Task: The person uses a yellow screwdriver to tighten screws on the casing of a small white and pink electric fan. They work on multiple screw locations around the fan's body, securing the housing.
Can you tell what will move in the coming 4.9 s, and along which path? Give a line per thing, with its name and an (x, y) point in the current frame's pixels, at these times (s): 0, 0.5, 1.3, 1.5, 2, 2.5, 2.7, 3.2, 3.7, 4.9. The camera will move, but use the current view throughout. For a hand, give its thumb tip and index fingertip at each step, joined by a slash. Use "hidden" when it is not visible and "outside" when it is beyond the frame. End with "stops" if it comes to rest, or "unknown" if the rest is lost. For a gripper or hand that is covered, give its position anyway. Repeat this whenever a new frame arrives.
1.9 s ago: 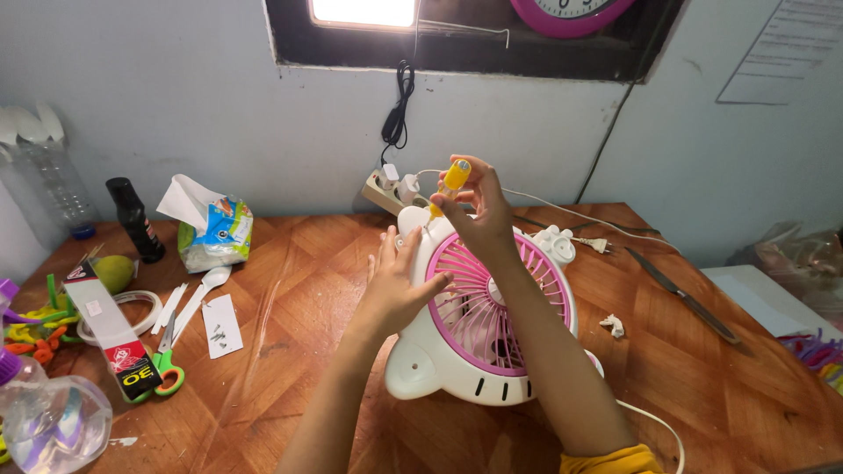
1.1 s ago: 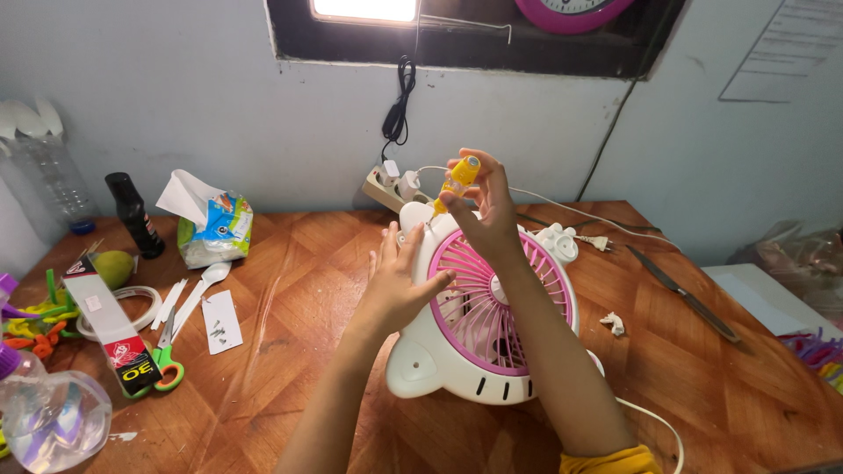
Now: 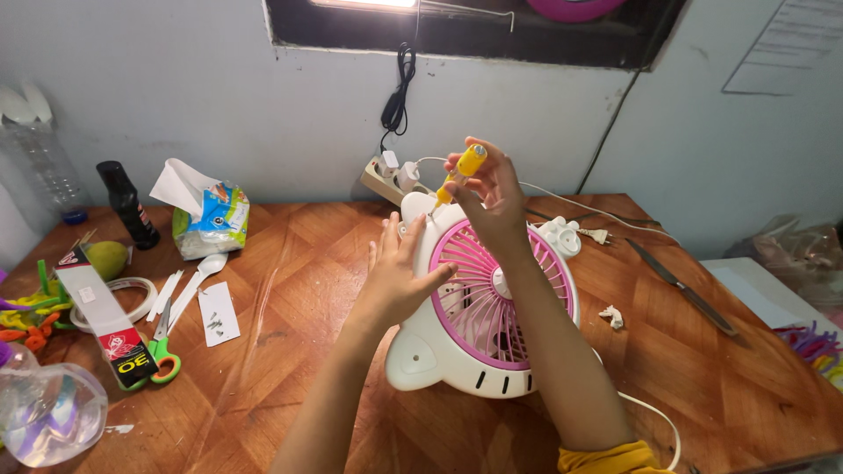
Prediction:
yellow screwdriver: (458, 175) (453, 176) (466, 170) (479, 166) (475, 170) (464, 172) (456, 174) (450, 178) stops
right hand: (447, 187)/(470, 142) (443, 186)/(455, 154) (467, 169)/(481, 139) (481, 164)/(498, 137) (478, 167)/(492, 141) (464, 171)/(477, 144) (454, 175)/(467, 148) (437, 183)/(462, 154) (439, 180)/(460, 148) (427, 192)/(459, 145)

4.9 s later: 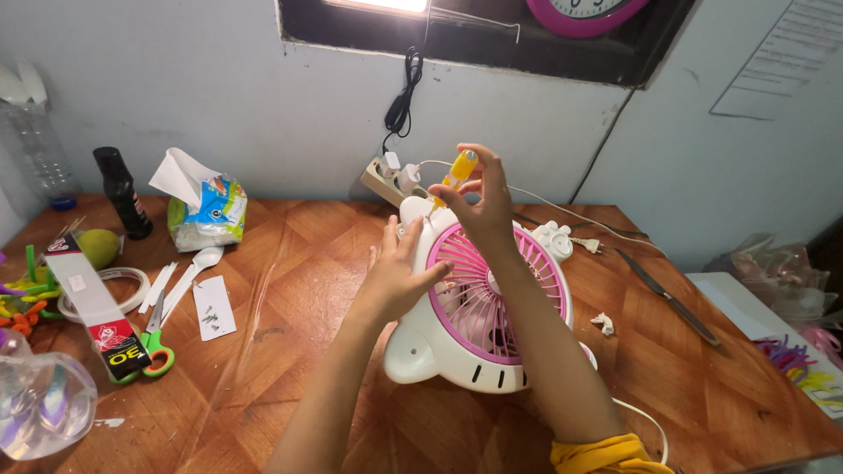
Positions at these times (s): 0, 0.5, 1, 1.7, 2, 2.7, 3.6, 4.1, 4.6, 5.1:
right hand: (431, 191)/(465, 146) (448, 182)/(471, 135) (438, 186)/(470, 141) (440, 183)/(462, 143) (432, 186)/(460, 151) (434, 185)/(457, 152) (443, 182)/(459, 150) (446, 183)/(458, 154) (439, 187)/(471, 143) (449, 182)/(483, 145)

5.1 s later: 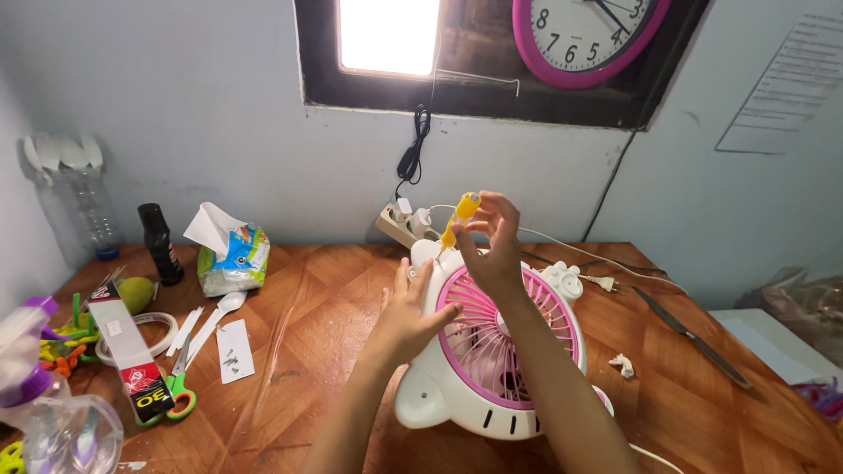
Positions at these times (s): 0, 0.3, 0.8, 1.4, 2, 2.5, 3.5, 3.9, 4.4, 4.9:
right hand: (455, 227)/(485, 193) (449, 234)/(479, 202) (454, 226)/(478, 195) (460, 229)/(479, 205) (458, 228)/(484, 202) (444, 235)/(476, 196) (447, 231)/(482, 204) (454, 229)/(488, 200) (464, 230)/(480, 212) (449, 230)/(486, 199)

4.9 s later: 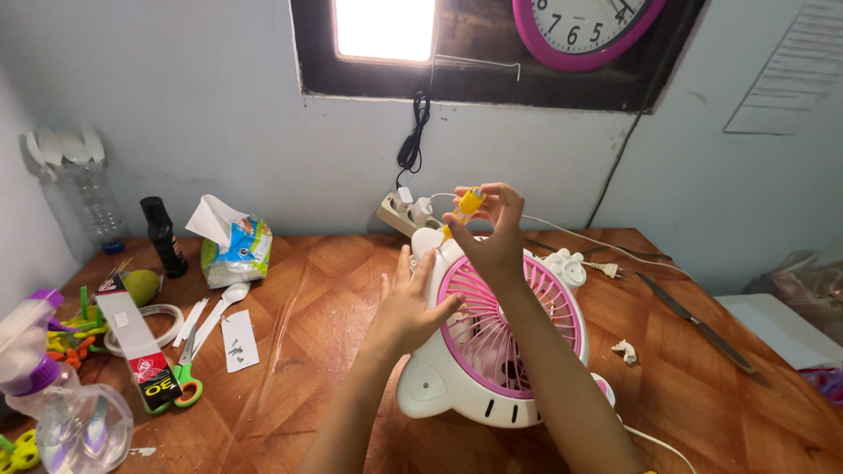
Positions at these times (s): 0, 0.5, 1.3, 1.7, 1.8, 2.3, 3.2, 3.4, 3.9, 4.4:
right hand: (447, 218)/(485, 186) (464, 219)/(485, 181) (458, 215)/(489, 182) (467, 222)/(475, 204) (457, 223)/(474, 206) (459, 214)/(485, 180) (451, 219)/(488, 182) (454, 216)/(486, 179) (464, 221)/(485, 200) (456, 216)/(492, 182)

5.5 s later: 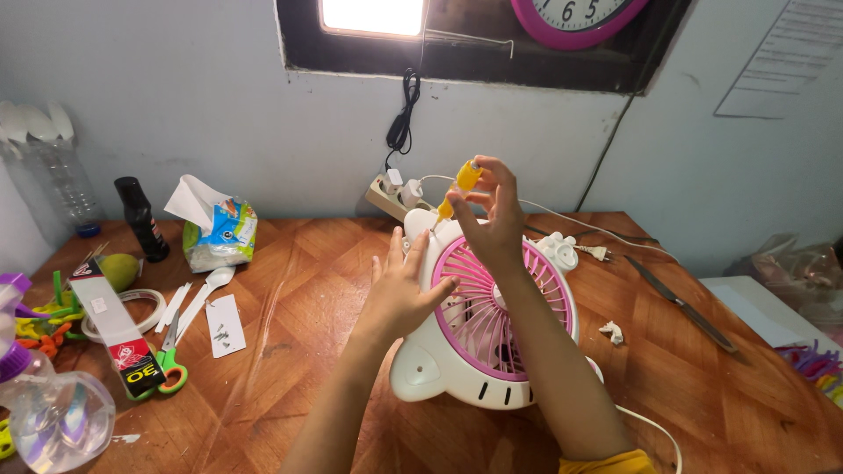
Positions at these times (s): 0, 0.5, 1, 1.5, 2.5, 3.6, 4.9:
yellow screwdriver: (458, 190) (458, 195) (460, 193) (461, 195) (474, 193) (472, 195) (592, 262)
right hand: (452, 195)/(480, 160) (444, 203)/(479, 164) (451, 197)/(487, 160) (459, 203)/(484, 167) (467, 197)/(490, 164) (463, 198)/(488, 168) (562, 266)/(577, 277)

